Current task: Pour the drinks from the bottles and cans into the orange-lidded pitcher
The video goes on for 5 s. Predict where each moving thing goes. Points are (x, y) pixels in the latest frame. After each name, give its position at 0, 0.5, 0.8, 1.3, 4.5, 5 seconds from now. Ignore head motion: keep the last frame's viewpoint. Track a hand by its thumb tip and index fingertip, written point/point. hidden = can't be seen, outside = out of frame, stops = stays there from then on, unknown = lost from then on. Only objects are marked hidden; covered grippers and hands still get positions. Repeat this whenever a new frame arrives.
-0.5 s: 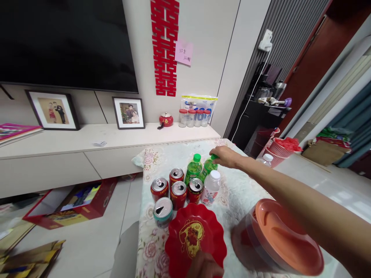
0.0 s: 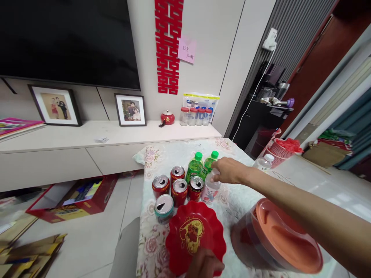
clear bottle with pink label: (211, 188) (226, 181) (210, 241) (208, 242) (198, 227) (202, 223)
white bottle cap: (216, 173) (243, 168) (222, 236) (217, 239) outside outside
right hand: (212, 178)/(215, 171) (233, 178)/(240, 177) (213, 248)/(227, 254) (222, 249)/(206, 242) unknown

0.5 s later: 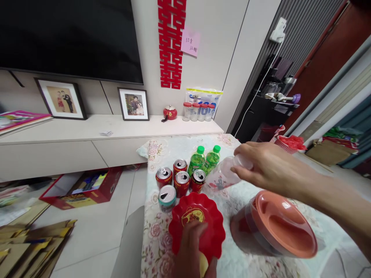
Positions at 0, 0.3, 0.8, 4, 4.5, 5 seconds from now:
clear bottle with pink label: (226, 173) (209, 228) (208, 229) (199, 216) (202, 213) (205, 214)
white bottle cap: (243, 161) (221, 222) (216, 226) (230, 270) stops
orange-lidded pitcher: (274, 227) (274, 227) (274, 227) hidden hidden (251, 219)
left hand: (203, 257)/(200, 220) (215, 241)/(196, 210) (210, 239)/(204, 209) (204, 231)/(194, 202) (204, 232)/(196, 201) (210, 229)/(199, 199)
right hand: (233, 169)/(240, 169) (212, 232)/(225, 237) (221, 233)/(206, 227) unknown

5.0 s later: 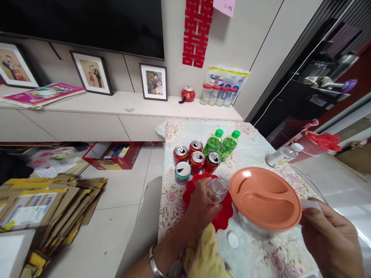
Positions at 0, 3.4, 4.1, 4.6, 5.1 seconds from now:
right hand: (301, 209)/(300, 207) (295, 200)/(305, 216) (294, 198)/(301, 212) (295, 200)/(298, 208) (294, 199)/(298, 209)

